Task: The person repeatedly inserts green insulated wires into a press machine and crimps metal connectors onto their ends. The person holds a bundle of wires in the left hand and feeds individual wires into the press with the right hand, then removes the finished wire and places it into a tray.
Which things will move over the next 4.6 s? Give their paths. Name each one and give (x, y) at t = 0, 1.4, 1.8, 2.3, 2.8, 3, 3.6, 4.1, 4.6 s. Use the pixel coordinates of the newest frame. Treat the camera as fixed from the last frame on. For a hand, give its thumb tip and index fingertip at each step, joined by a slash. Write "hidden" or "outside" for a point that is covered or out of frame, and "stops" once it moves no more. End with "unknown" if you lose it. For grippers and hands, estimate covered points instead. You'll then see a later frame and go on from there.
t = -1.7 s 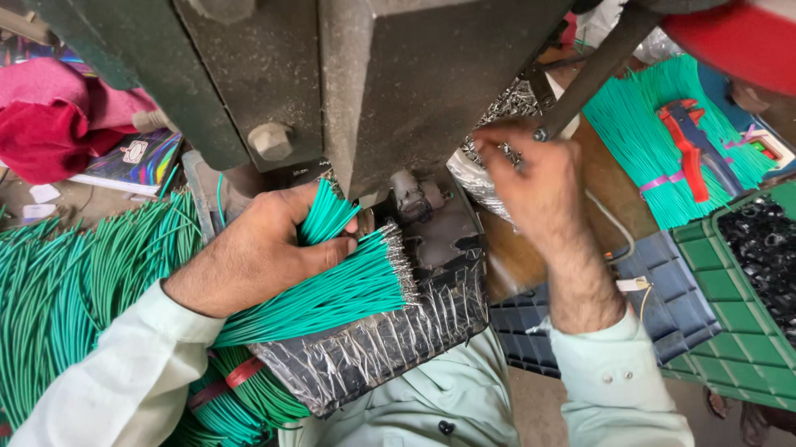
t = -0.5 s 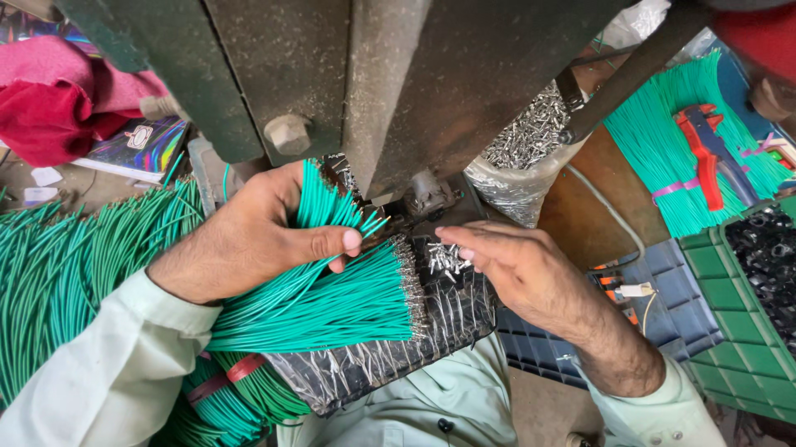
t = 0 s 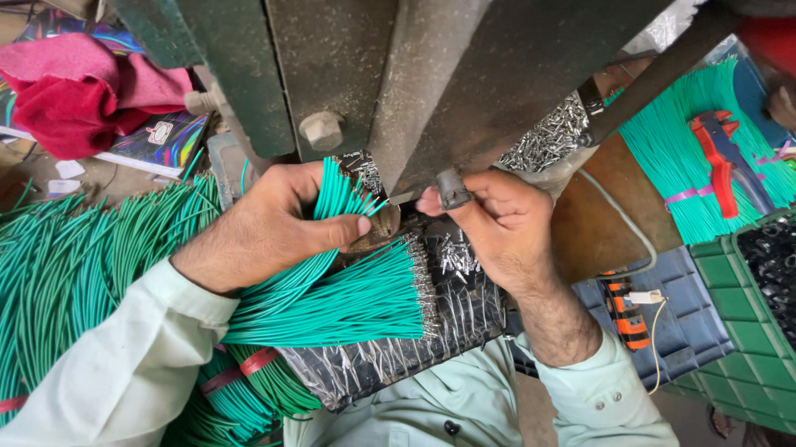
left hand: (366, 230)/(368, 221) (370, 215)/(367, 224) (368, 215)/(369, 218) (364, 215)/(370, 215) (369, 218)/(367, 216) (366, 214)/(366, 219) (366, 214)/(367, 215) (370, 229)/(361, 226) (370, 215)/(367, 221)
right hand: (446, 203)/(440, 195) (456, 212)/(450, 199) (413, 207)/(413, 200) (437, 233)/(438, 219) (447, 205)/(441, 196) (422, 205)/(416, 201) (427, 226)/(424, 215) (445, 224)/(443, 215) (410, 206)/(416, 202)

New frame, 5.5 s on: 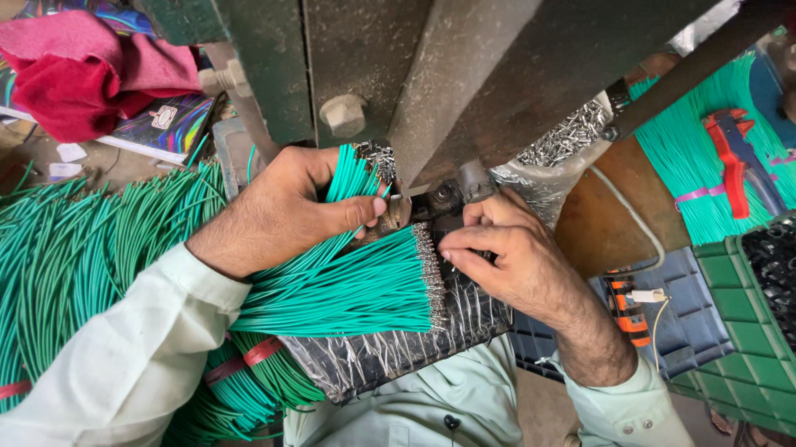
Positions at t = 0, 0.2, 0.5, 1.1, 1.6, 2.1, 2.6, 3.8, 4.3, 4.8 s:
left hand: (380, 210)/(376, 214) (380, 209)/(380, 207) (378, 203)/(379, 207) (371, 203)/(381, 198) (380, 211)/(375, 206) (378, 204)/(372, 211) (375, 207)/(378, 208) (375, 203)/(373, 208) (377, 225)/(377, 218) (375, 207)/(375, 208)
right hand: (452, 254)/(447, 240) (454, 208)/(448, 201) (430, 196)/(425, 190) (443, 227)/(438, 212) (463, 207)/(459, 195) (419, 199)/(429, 195) (452, 253)/(453, 232) (436, 218)/(432, 209) (477, 219)/(469, 208) (423, 197)/(421, 191)

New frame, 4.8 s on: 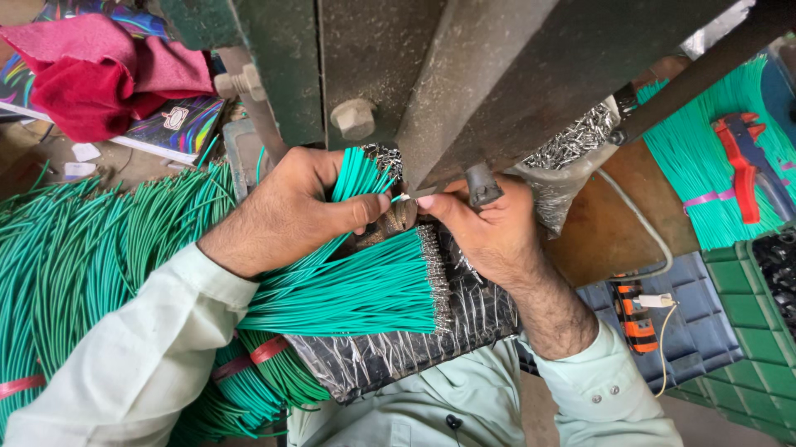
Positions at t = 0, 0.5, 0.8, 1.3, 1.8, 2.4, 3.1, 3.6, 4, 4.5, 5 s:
right hand: (429, 199)/(427, 192) (428, 201)/(436, 204) (465, 228)/(458, 219) (458, 203)/(450, 196) (427, 201)/(440, 205) (469, 232)/(466, 221) (427, 200)/(437, 198) (472, 251)/(468, 235) (475, 213)/(471, 206) (442, 190)/(436, 187) (428, 200)/(432, 197)

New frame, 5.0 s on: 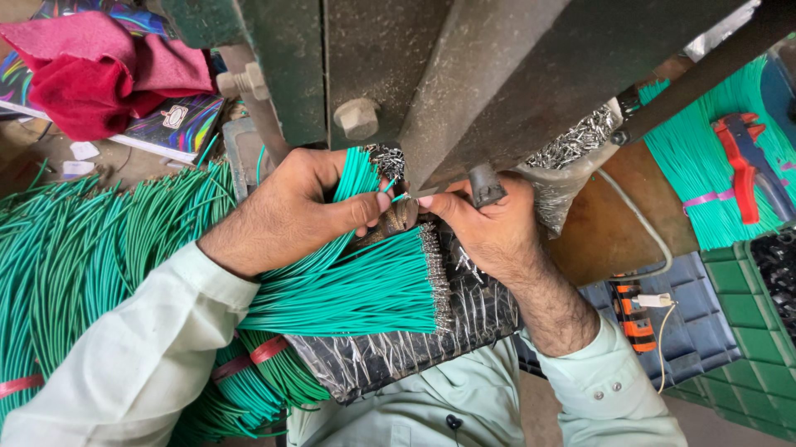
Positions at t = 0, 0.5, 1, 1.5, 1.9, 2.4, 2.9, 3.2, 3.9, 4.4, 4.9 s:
right hand: (428, 200)/(432, 197) (463, 245)/(458, 231) (454, 204)/(447, 198) (429, 200)/(441, 202) (489, 238)/(483, 221) (460, 198)/(454, 193) (431, 198)/(436, 195) (450, 225)/(445, 215) (448, 197)/(440, 193) (432, 199)/(439, 200) (482, 253)/(479, 243)

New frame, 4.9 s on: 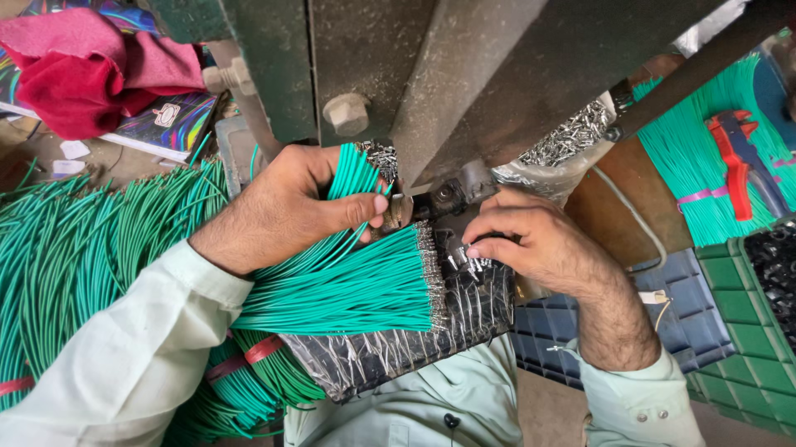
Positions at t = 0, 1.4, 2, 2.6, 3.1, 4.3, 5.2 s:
right hand: (477, 252)/(474, 241) (467, 252)/(463, 238) (429, 194)/(429, 189) (423, 198)/(425, 193) (468, 244)/(464, 228) (423, 199)/(433, 203) (474, 251)/(479, 243)

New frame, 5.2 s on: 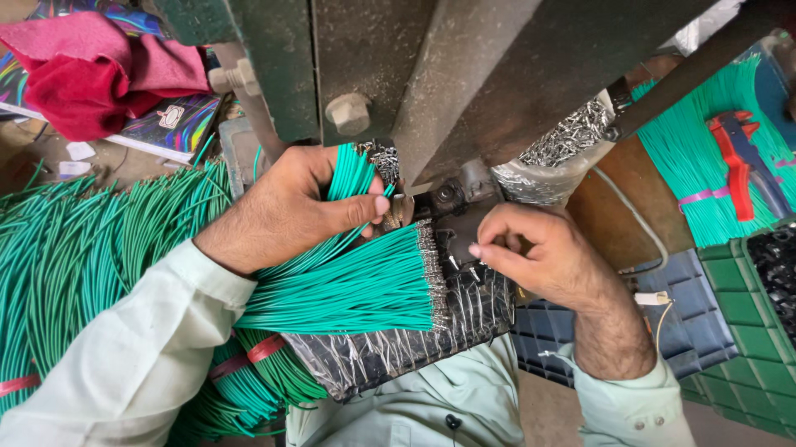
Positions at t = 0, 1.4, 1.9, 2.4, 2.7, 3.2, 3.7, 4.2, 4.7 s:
right hand: (475, 251)/(479, 243) (473, 228)/(471, 218) (423, 197)/(432, 198) (490, 248)/(475, 236) (473, 236)/(469, 227) (431, 193)/(426, 186) (423, 197)/(430, 199) (471, 251)/(466, 236) (438, 192)/(435, 186)

